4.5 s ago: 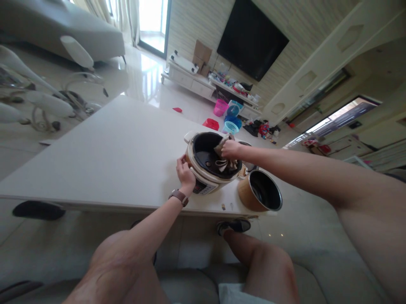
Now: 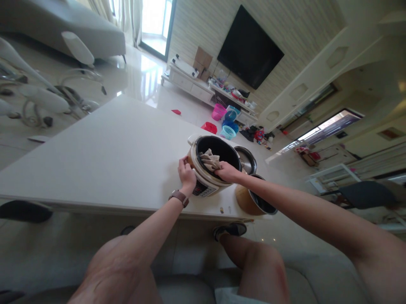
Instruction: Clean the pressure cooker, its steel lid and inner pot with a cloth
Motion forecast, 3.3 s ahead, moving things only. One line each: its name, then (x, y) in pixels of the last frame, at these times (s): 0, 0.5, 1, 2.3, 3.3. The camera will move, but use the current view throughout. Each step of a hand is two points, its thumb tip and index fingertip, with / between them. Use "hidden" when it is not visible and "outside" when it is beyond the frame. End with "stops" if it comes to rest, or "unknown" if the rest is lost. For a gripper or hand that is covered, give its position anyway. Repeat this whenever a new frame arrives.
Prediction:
beige patterned cloth: (211, 161) (210, 161) (210, 160) (209, 160) (207, 153)
right hand: (214, 173)/(209, 174) (214, 172)/(211, 175) (213, 171)/(212, 174) (213, 170)/(210, 172) (208, 166)/(203, 161)

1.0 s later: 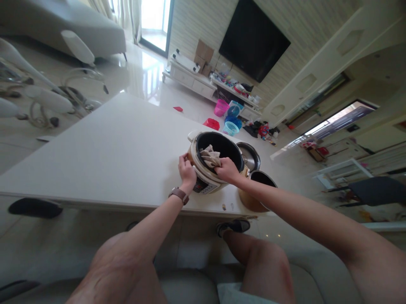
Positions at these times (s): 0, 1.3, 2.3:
right hand: (215, 168)/(213, 171) (215, 167)/(212, 169) (209, 163)/(204, 158)

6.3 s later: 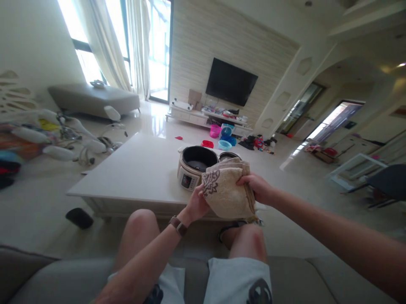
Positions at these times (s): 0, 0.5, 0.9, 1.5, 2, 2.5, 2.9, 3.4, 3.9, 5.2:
beige patterned cloth: (228, 191) (240, 206) (208, 194) (154, 163) (138, 166) (145, 178) stops
copper-coloured inner pot with black lining: (245, 187) (245, 187) (245, 187) (245, 187) (245, 187) (245, 187) (245, 187) (245, 187) hidden (212, 145)
left hand: (206, 184)/(216, 189) (229, 203)/(238, 200) (204, 190)/(209, 188) (155, 162)/(156, 156) (139, 162)/(140, 159) (145, 169)/(135, 164) (176, 174)/(175, 172) (181, 169)/(180, 164) (183, 164)/(183, 159) (185, 164)/(183, 159)
right hand: (235, 183)/(232, 178) (259, 201)/(254, 195) (243, 200)/(241, 197) (226, 189)/(227, 190) (219, 170)/(218, 175) (220, 170)/(218, 176) (224, 167)/(220, 172) (230, 172)/(232, 172) unknown

